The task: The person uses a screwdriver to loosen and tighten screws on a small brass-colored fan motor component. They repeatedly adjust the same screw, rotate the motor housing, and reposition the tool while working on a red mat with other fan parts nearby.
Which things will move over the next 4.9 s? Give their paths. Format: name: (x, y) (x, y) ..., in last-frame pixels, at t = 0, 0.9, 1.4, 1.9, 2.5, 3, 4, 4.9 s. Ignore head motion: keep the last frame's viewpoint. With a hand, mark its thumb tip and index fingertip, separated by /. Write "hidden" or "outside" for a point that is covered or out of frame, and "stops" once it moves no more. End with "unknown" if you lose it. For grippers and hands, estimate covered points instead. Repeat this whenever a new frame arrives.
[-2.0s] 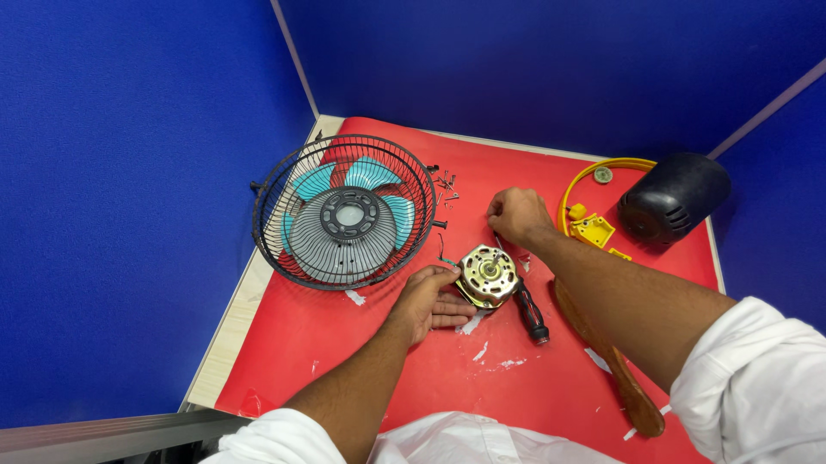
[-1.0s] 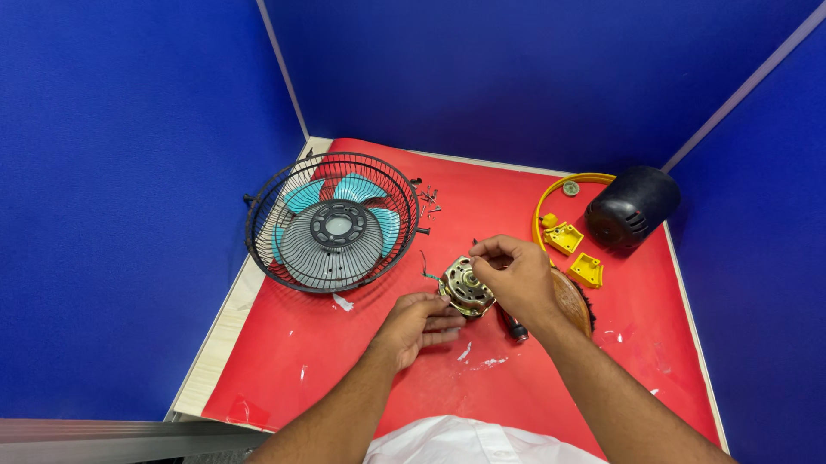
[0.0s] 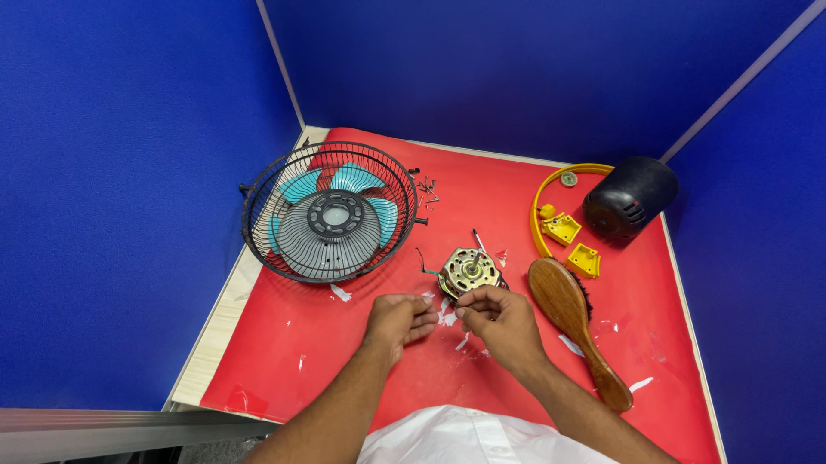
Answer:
black-handled screwdriver: (501, 281) (501, 281) (501, 281) (501, 281) (501, 281) (501, 281) (517, 255) (462, 230)
left hand: (425, 300)/(430, 302) (433, 284)/(434, 281) (427, 281)/(435, 277) (432, 285)/(433, 281) (429, 277)/(434, 272) (427, 260)/(434, 269) (452, 255)/(439, 273) (447, 261)/(437, 278)
right hand: (462, 313)/(460, 306) (462, 320)/(460, 315) (464, 326)/(462, 321) (466, 331)/(464, 326) (465, 335)/(463, 332) (478, 322)/(477, 319) (520, 270)/(532, 253) (476, 222)/(484, 171)

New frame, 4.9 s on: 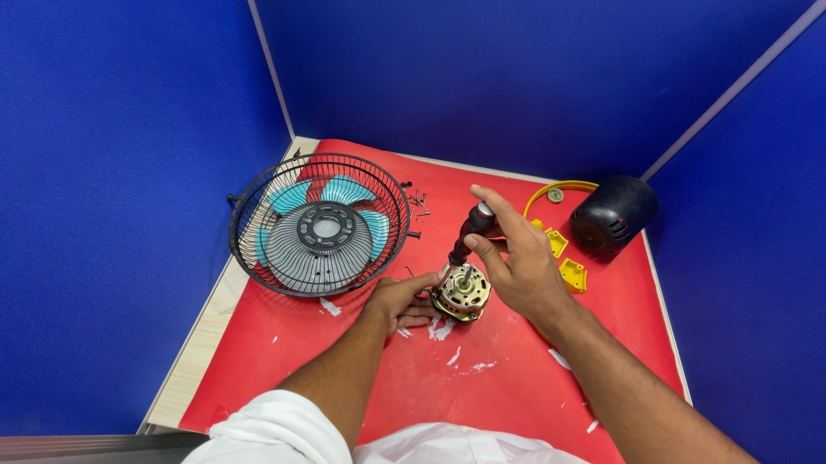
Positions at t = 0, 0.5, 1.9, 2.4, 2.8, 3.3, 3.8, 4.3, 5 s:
black-handled screwdriver: (466, 241) (457, 247) (458, 248) (450, 245) stops
right hand: (469, 238)/(477, 188) (454, 249)/(458, 198) (453, 243)/(457, 201) (453, 241)/(450, 200) (447, 243)/(446, 202) (446, 246)/(441, 203) (447, 249)/(438, 203) (442, 250)/(438, 206) (450, 246)/(446, 201)

